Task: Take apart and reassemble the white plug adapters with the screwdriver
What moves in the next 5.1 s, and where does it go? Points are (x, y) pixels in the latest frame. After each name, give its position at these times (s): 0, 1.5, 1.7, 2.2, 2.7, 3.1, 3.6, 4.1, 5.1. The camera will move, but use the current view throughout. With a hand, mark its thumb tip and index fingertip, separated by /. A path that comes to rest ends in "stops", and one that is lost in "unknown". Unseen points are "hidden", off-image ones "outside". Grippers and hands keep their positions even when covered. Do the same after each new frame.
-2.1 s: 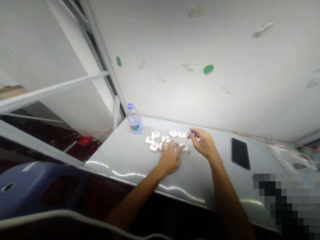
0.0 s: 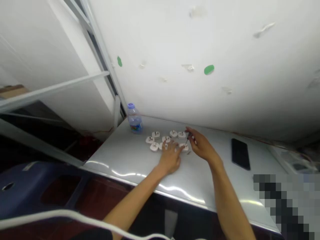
small screwdriver: (189, 137) (189, 139) (188, 138) (192, 142) (192, 141) (195, 138) (198, 132) (194, 134) (192, 133)
white plug adapter: (185, 147) (184, 148) (183, 148) (176, 144) hidden hidden hidden hidden hidden
white plug adapter: (182, 135) (182, 135) (182, 135) (182, 135) (182, 136) (185, 137) (185, 138) (186, 142) (186, 142)
left hand: (178, 157)/(184, 147) (179, 156)/(184, 147) (181, 154)/(183, 148) (179, 143)/(178, 141) (181, 145)/(182, 141) (183, 145)/(186, 139) (184, 148)/(188, 141) (186, 155)/(189, 145) (185, 154)/(187, 144)
right hand: (189, 137)/(184, 128) (188, 137)/(183, 133) (189, 136)/(186, 131) (191, 138)/(187, 136) (191, 138)/(188, 135) (194, 135)/(192, 131) (200, 129)/(198, 125) (194, 132)/(192, 127) (192, 132)/(190, 128)

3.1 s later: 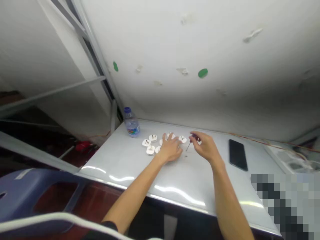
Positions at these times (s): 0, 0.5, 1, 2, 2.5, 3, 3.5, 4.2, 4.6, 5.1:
small screwdriver: (191, 141) (195, 134) (190, 136) stops
left hand: (180, 148)/(183, 141) (182, 151)/(186, 143) (183, 157)/(186, 148) (182, 157)/(185, 147) (182, 157)/(184, 147) (179, 154)/(183, 145) stops
right hand: (191, 137)/(189, 134) (196, 132)/(194, 127) (190, 134)/(188, 130) (188, 135)/(186, 131) (188, 135)/(186, 131) (187, 136)/(185, 132) (189, 134)/(188, 130) stops

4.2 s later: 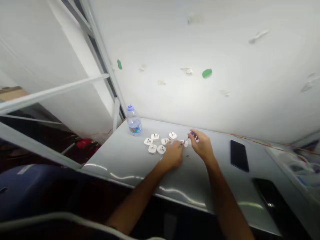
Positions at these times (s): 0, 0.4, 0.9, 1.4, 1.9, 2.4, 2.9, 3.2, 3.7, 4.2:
small screwdriver: (190, 135) (191, 135) (191, 135) (190, 135) (188, 135) (187, 136) (187, 136) (187, 136) (187, 137) (180, 138)
white plug adapter: (185, 143) (185, 143) (185, 143) (184, 143) (185, 143) (185, 143) (185, 143) (185, 143) (185, 143) (174, 147)
left hand: (180, 154)/(185, 146) (179, 154)/(186, 146) (179, 154)/(185, 145) (180, 155)/(185, 147) (179, 155)/(185, 146) (180, 155)/(185, 147) (180, 155)/(185, 147) (180, 155)/(185, 147) (180, 155)/(185, 147) (167, 154)/(173, 151)
right hand: (190, 135)/(188, 131) (190, 135)/(188, 129) (190, 134)/(189, 128) (190, 135)/(188, 127) (188, 136)/(186, 126) (187, 136)/(183, 129) (185, 136)/(182, 130) (186, 136)/(182, 129) (187, 136)/(183, 131) (179, 139)/(178, 135)

